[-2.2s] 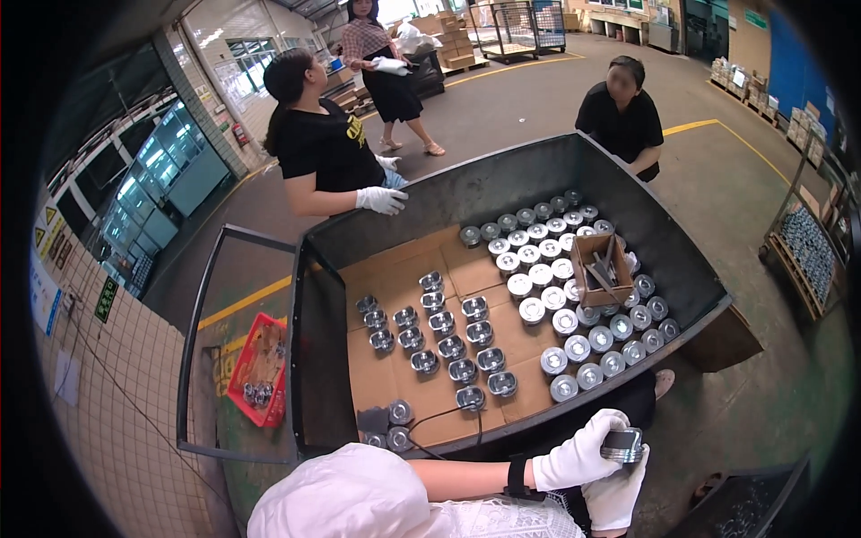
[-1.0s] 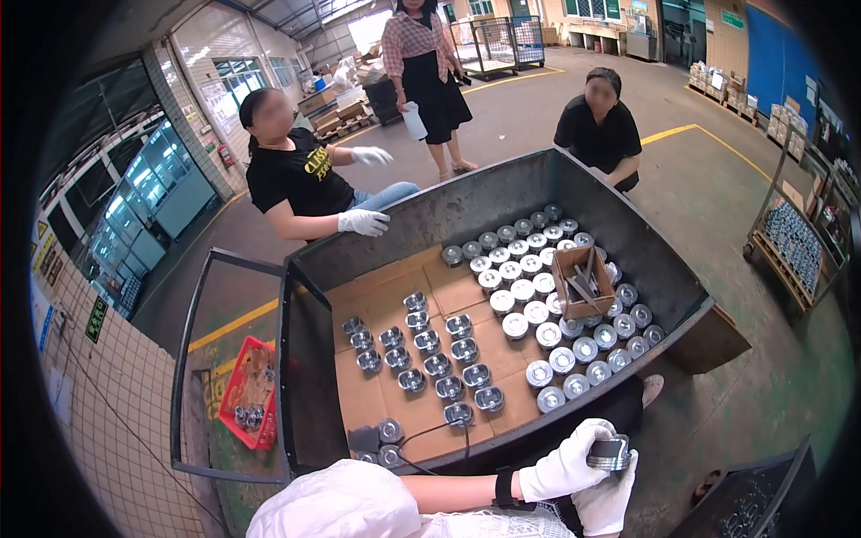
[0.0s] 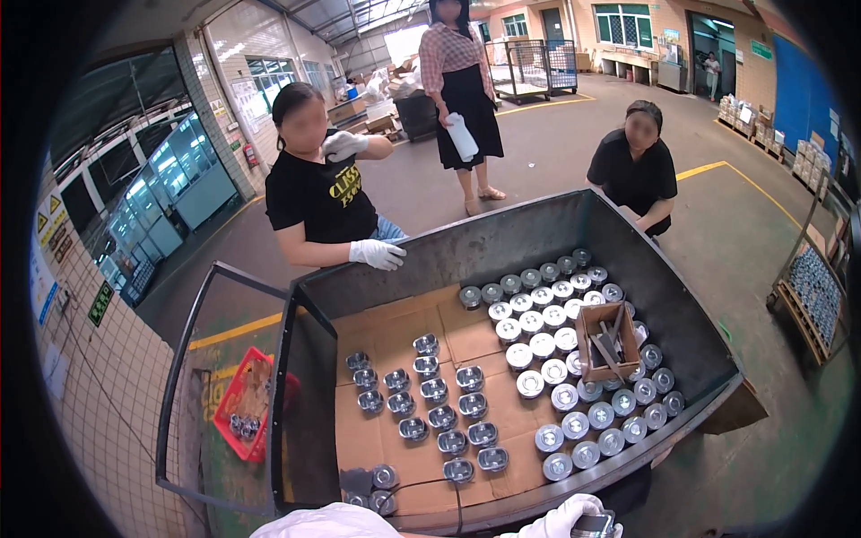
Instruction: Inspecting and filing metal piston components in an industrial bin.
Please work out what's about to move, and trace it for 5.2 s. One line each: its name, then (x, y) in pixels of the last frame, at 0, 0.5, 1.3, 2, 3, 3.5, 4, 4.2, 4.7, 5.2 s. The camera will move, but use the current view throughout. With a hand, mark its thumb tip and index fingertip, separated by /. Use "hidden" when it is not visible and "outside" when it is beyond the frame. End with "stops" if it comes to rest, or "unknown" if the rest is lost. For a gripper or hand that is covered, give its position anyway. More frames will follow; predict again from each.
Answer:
metal piston: (593, 525) (589, 519) (594, 527) outside (254, 330) (536, 531) (576, 531) outside outside outside
left hand: outside/(599, 512) (585, 536)/(595, 503) (596, 532)/(600, 508) outside/(607, 532) (243, 385)/(274, 285) (525, 537)/(541, 488) outside/(575, 511) outside outside outside

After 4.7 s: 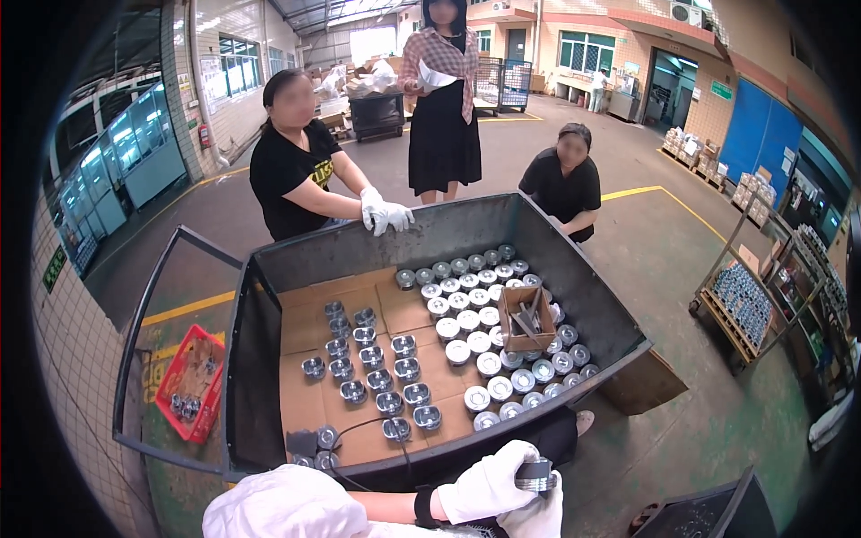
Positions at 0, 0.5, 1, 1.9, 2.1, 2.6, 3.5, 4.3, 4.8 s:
metal piston: (534, 475) (536, 470) (537, 469) (539, 471) (538, 445) (529, 461) (541, 467) (538, 470) (530, 449)
left hand: (541, 480)/(537, 460) (540, 479)/(538, 456) (533, 481)/(533, 456) (531, 481)/(529, 460) (529, 459)/(525, 434) (524, 470)/(518, 449) (528, 479)/(526, 456) (531, 482)/(529, 459) (524, 462)/(517, 438)
right hand: (557, 478)/(523, 465) (561, 472)/(527, 460) (561, 472)/(534, 459) (565, 476)/(542, 461) (563, 449)/(538, 433) (556, 462)/(529, 449) (565, 476)/(552, 463) (566, 474)/(540, 459) (552, 454)/(536, 437)

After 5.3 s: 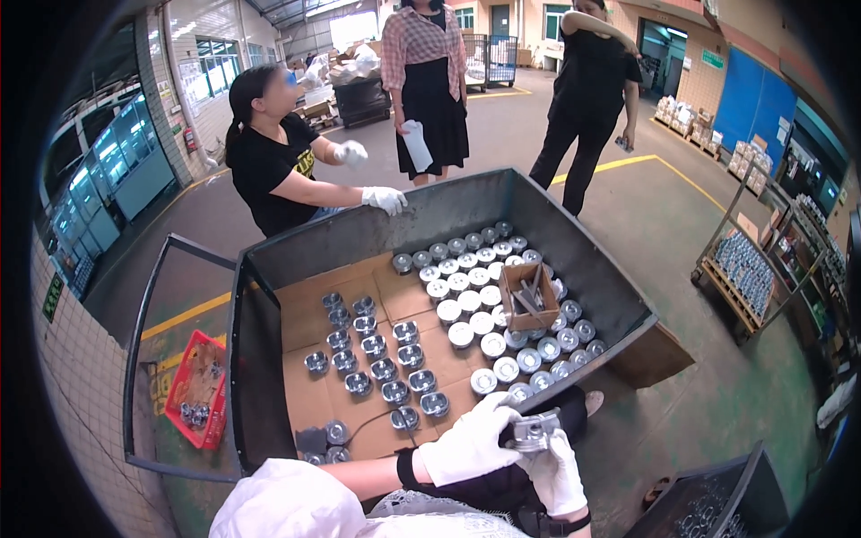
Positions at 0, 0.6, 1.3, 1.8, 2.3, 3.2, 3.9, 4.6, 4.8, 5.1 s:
metal piston: (534, 432) (530, 410) (556, 449) (551, 451) (552, 460) (556, 464) (570, 458) stops
left hand: (515, 453)/(516, 421) (528, 424)/(518, 397) (548, 473)/(550, 431) (530, 476)/(544, 430) (534, 485)/(548, 438) (538, 488)/(553, 445) (556, 482)/(571, 432) (557, 481)/(563, 448) (553, 474)/(558, 443) (564, 462)/(568, 443)
right hand: (554, 437)/(538, 425) (550, 418)/(541, 407) (574, 456)/(555, 437) (567, 461)/(551, 443) (571, 467)/(554, 452) (580, 463)/(557, 449) (595, 459)/(562, 447) (595, 465)/(568, 452) (577, 470)/(578, 453) (570, 475)/(588, 456)

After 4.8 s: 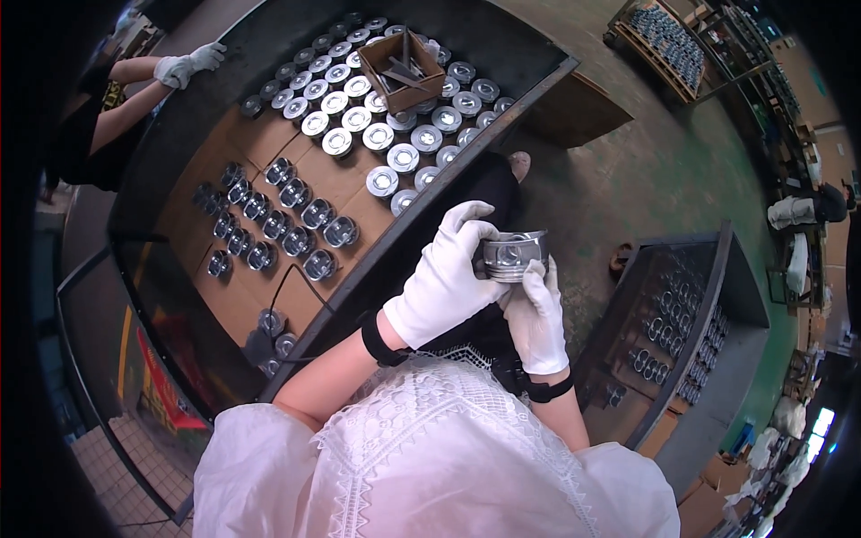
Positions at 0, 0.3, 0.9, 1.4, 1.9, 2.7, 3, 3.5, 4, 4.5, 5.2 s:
metal piston: (514, 256) (522, 260) (527, 258) (423, 208) (342, 201) (254, 272) (227, 305) (196, 212) (326, 171) (434, 229) (481, 261)
flat metal file: (402, 79) (402, 79) (402, 79) (402, 79) (402, 79) (402, 79) (402, 79) (396, 77) outside (524, 242) (520, 215)
left hand: (502, 280)/(493, 238) (510, 263)/(506, 235) (443, 216)/(436, 219) (438, 237)/(405, 205) (360, 222)/(339, 180) (267, 282)/(259, 262) (217, 310)/(221, 294) (180, 214)/(193, 195) (334, 208)/(309, 163) (440, 262)/(420, 229) (477, 269)/(478, 242)
right hand: (532, 270)/(525, 242) (525, 277)/(539, 243) (546, 269)/(534, 251) (465, 201)/(432, 194) (450, 93)/(458, 95) (580, 45)/(585, 51) outside (412, 100)/(420, 102) (449, 42)/(447, 57) (563, 301)/(558, 315) (564, 268)/(559, 262)

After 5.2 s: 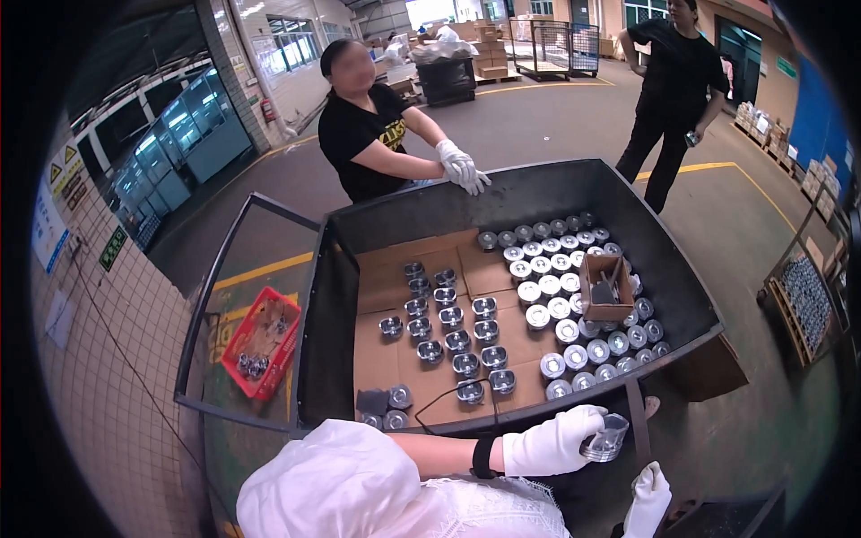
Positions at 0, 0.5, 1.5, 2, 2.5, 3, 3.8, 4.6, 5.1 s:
metal piston: (604, 437) (595, 432) (589, 437) (587, 438) (586, 435) (584, 420) (569, 406) (558, 397) (587, 414)
flat metal file: (639, 421) (653, 427) (633, 425) (631, 426) (634, 428) (636, 431) (603, 409) (609, 281) (605, 283)
left hand: (598, 442)/(611, 424) (587, 443)/(592, 418) (585, 447)/(586, 427) (583, 449)/(584, 427) (579, 445)/(584, 424) (574, 428)/(578, 414) (562, 420)/(569, 394) (554, 419)/(558, 390) (580, 436)/(581, 407)
right hand: (645, 472)/(643, 469) (655, 474)/(632, 497) (641, 466)/(619, 495) (641, 467)/(618, 497) unknown

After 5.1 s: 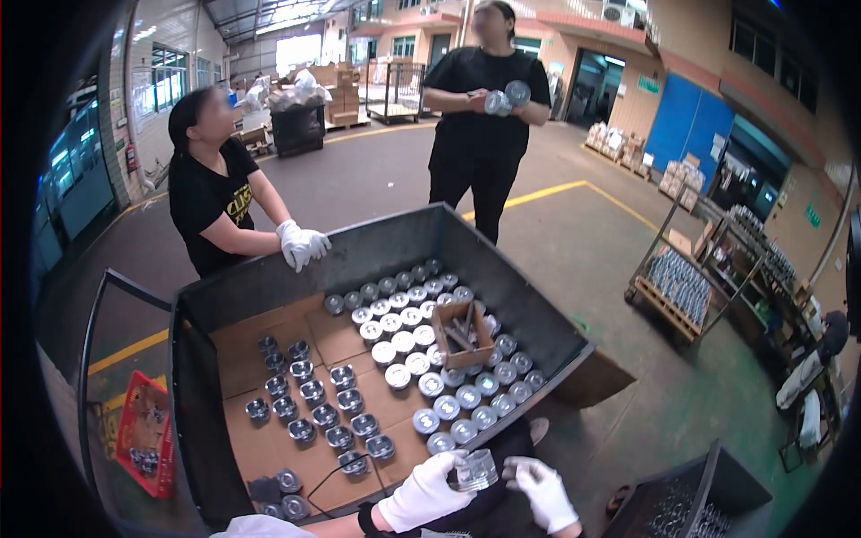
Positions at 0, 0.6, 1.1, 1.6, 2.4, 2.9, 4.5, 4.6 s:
metal piston: (475, 471) (494, 483) (493, 482) (492, 485) (493, 482) (479, 471) (514, 479) (515, 480)
left hand: (476, 491)/(467, 465) (495, 508)/(491, 474) (492, 508)/(486, 473) (494, 511)/(484, 472) (497, 509)/(492, 472) (477, 489)/(475, 462) (489, 493)/(492, 468) (489, 493)/(492, 468)
right hand: (519, 467)/(510, 463) (501, 492)/(496, 487) (492, 499)/(490, 492) (490, 499)/(491, 494) (485, 498)/(491, 491) (508, 493)/(505, 482) (490, 494)/(531, 468) (489, 494)/(532, 469)

